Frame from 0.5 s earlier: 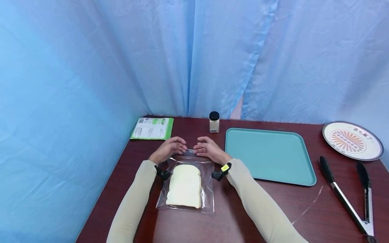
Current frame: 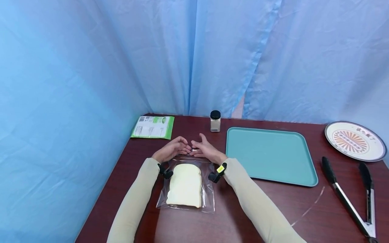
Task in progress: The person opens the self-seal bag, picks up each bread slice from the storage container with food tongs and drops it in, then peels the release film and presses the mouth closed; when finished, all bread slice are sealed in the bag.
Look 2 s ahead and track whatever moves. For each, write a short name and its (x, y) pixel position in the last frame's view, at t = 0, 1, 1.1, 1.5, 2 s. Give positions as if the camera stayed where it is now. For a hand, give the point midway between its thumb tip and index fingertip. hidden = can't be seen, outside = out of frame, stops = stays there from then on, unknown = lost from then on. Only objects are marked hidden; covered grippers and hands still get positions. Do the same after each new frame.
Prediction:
left hand: (188, 145) (173, 144) (172, 144) (166, 140) unknown
right hand: (200, 137) (211, 134) (212, 134) (219, 131) unknown

